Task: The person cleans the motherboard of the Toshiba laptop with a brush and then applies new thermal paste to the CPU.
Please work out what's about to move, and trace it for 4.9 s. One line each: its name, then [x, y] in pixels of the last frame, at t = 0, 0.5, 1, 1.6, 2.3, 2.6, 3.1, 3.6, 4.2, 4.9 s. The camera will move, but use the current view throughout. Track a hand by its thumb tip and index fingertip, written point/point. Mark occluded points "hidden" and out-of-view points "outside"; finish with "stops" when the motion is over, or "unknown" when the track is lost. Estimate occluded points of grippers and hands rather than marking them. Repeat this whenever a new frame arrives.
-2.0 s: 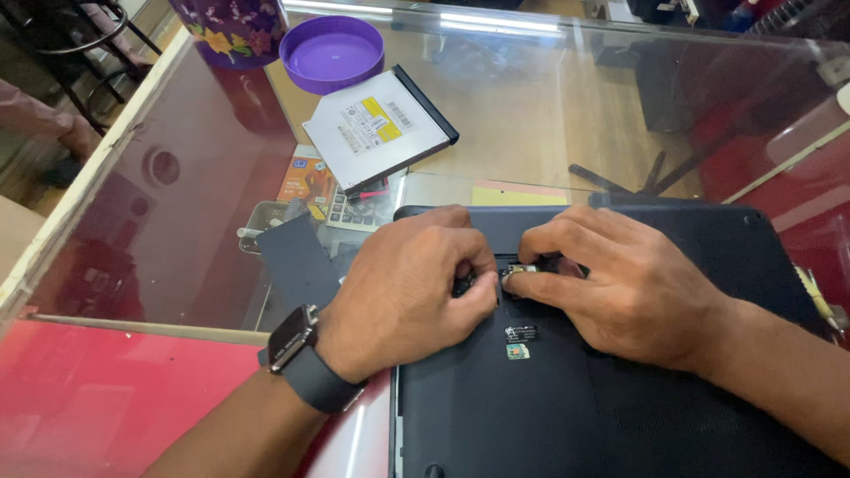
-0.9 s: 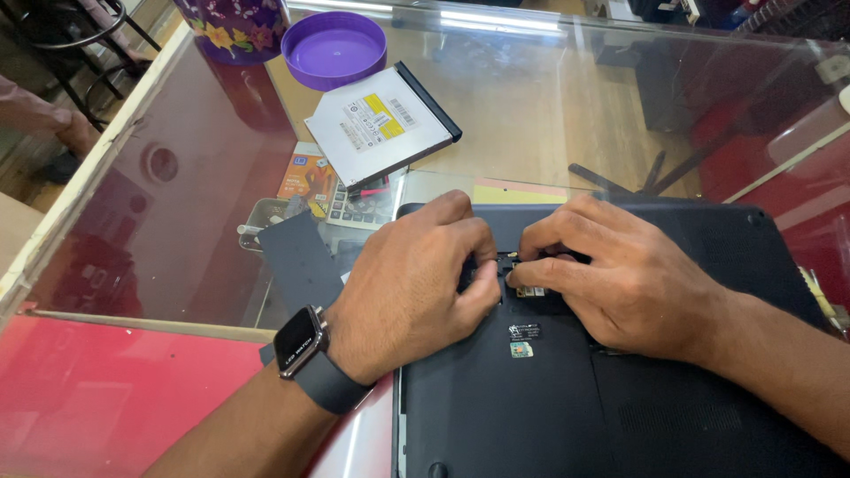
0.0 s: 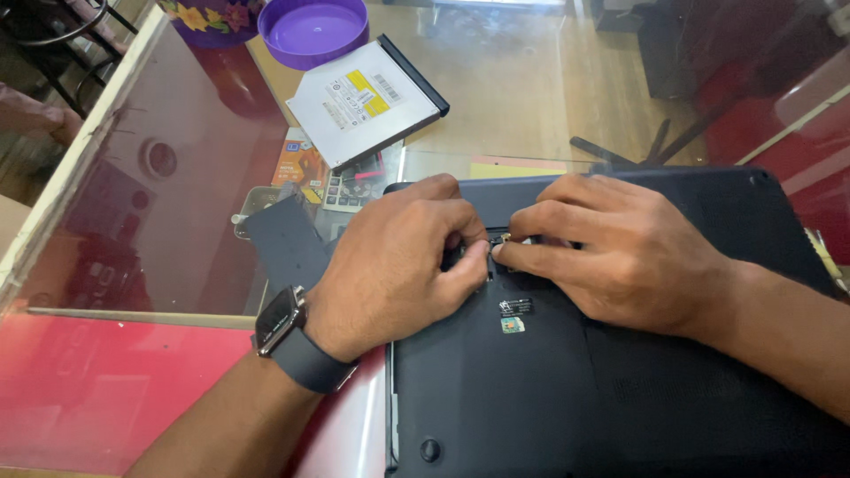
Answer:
left hand: [476, 247]/[466, 263] [479, 243]/[459, 258] [480, 239]/[462, 256] [474, 241]/[469, 239] [470, 250]/[492, 234] [468, 248]/[486, 232] [466, 249]/[487, 234] [476, 251]/[493, 229] [466, 259]/[494, 231] [483, 241]/[506, 237]
right hand: [519, 250]/[502, 252] [529, 242]/[501, 249] [527, 245]/[501, 255] [551, 222]/[512, 235] [547, 229]/[521, 220] [543, 232]/[519, 244] [530, 242]/[511, 231] [523, 249]/[516, 239] [522, 249]/[514, 242] [547, 221]/[527, 230]

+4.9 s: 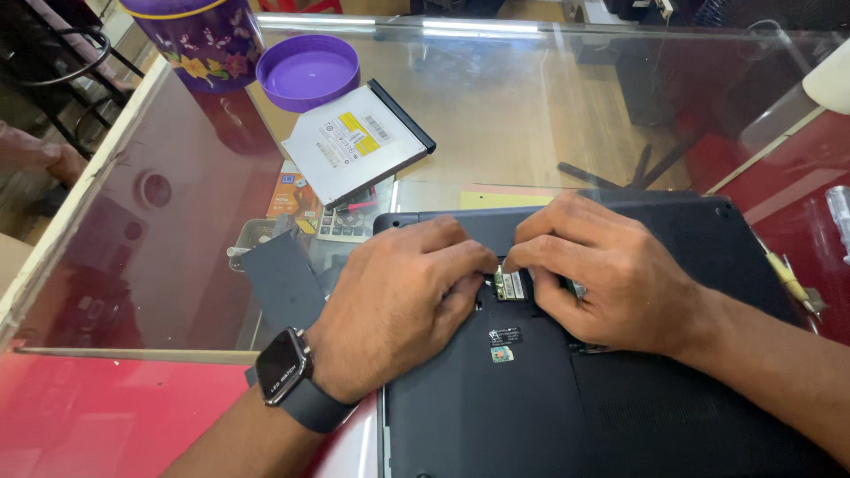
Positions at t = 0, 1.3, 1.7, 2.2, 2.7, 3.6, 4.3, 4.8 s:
left hand: [467, 274]/[489, 269] [468, 281]/[462, 290] [467, 281]/[466, 287] [473, 282]/[481, 282] [472, 281]/[469, 287] [467, 280]/[482, 277] [472, 277]/[458, 290] [470, 276]/[463, 285]

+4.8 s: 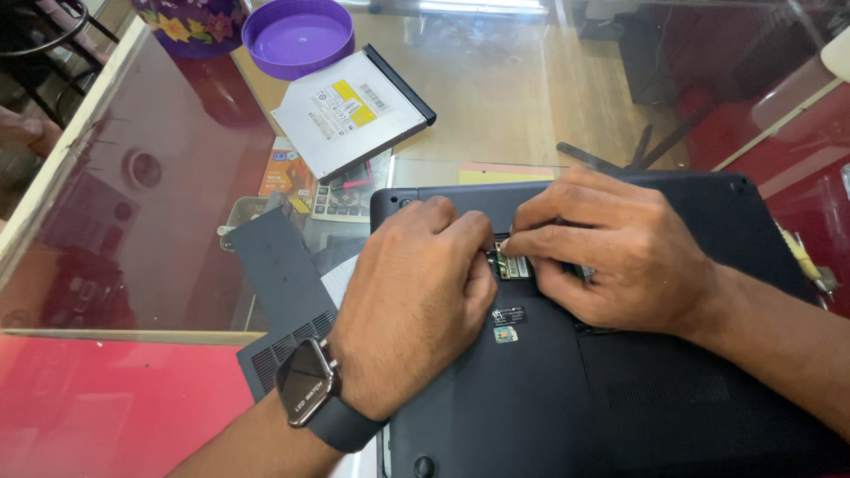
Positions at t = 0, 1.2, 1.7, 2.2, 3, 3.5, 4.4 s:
left hand: [473, 252]/[465, 262] [470, 239]/[477, 247] [475, 248]/[471, 257] [478, 248]/[473, 256] [489, 236]/[496, 241] [494, 247]/[488, 253] [487, 253]/[492, 253]
right hand: [521, 240]/[505, 249] [527, 235]/[517, 235] [527, 232]/[515, 238] [531, 231]/[516, 238] [543, 219]/[519, 231] [543, 221]/[520, 237] [554, 213]/[527, 229]

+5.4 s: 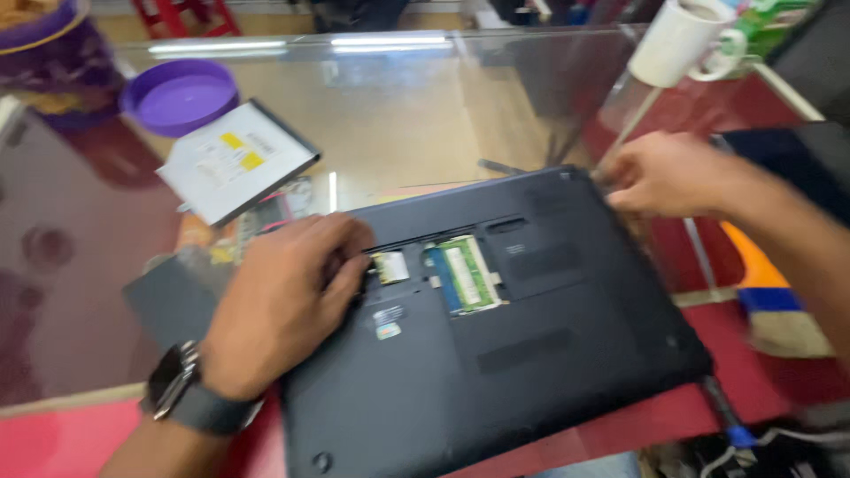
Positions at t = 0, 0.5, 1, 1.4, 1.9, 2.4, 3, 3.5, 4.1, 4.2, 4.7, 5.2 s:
thin yellow-handled screwdriver: [601, 177] [599, 161] [613, 160] [636, 162] [639, 158] [415, 167] [352, 189] [350, 195] stops
right hand: [621, 200]/[607, 196] [601, 158]/[597, 168] [597, 159]/[611, 155] [639, 134]/[650, 131] [666, 120]/[651, 132] [431, 152]/[424, 140] [360, 189]/[354, 177] [355, 201]/[350, 188] stops

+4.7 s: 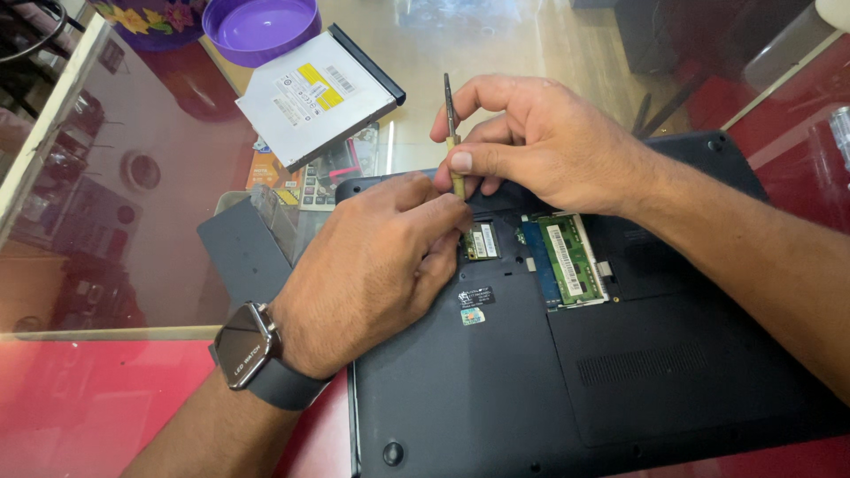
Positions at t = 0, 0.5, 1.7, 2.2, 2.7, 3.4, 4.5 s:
thin yellow-handled screwdriver: [454, 154] [454, 154] [454, 153] [452, 151] [451, 151] [452, 152] [481, 134]
right hand: [447, 159]/[438, 142] [446, 160]/[438, 143] [445, 158]/[437, 143] [446, 158]/[435, 143] [444, 160]/[433, 145] [445, 158]/[432, 144] [470, 121]/[446, 118]

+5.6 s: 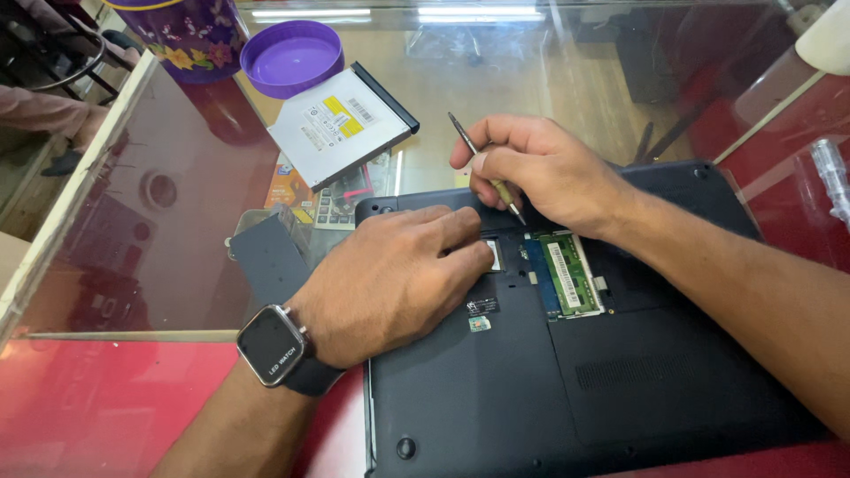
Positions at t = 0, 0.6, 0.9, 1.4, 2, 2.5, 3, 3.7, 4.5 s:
small Wi-Fi card with white label: [490, 255] [490, 256] [478, 259] [477, 255] [485, 242] [490, 238] [490, 229] [488, 235] [502, 225]
thin yellow-handled screwdriver: [489, 171] [491, 176] [488, 158] [512, 191] [533, 191] [548, 204] [562, 198] [560, 203] [562, 196]
left hand: [474, 256]/[454, 273] [473, 267]/[460, 280] [468, 250]/[470, 252] [446, 253]/[456, 258] [461, 266]/[462, 255] [461, 255]/[460, 241] [469, 251]/[460, 229] [471, 250]/[458, 225] [483, 260]/[471, 261]
right hand: [476, 160]/[454, 169] [480, 165]/[456, 173] [473, 162]/[471, 174] [485, 251]/[510, 214] [496, 249]/[535, 206] [494, 228]/[541, 219] [495, 228]/[556, 216] [496, 233]/[553, 225] [516, 221]/[556, 216]

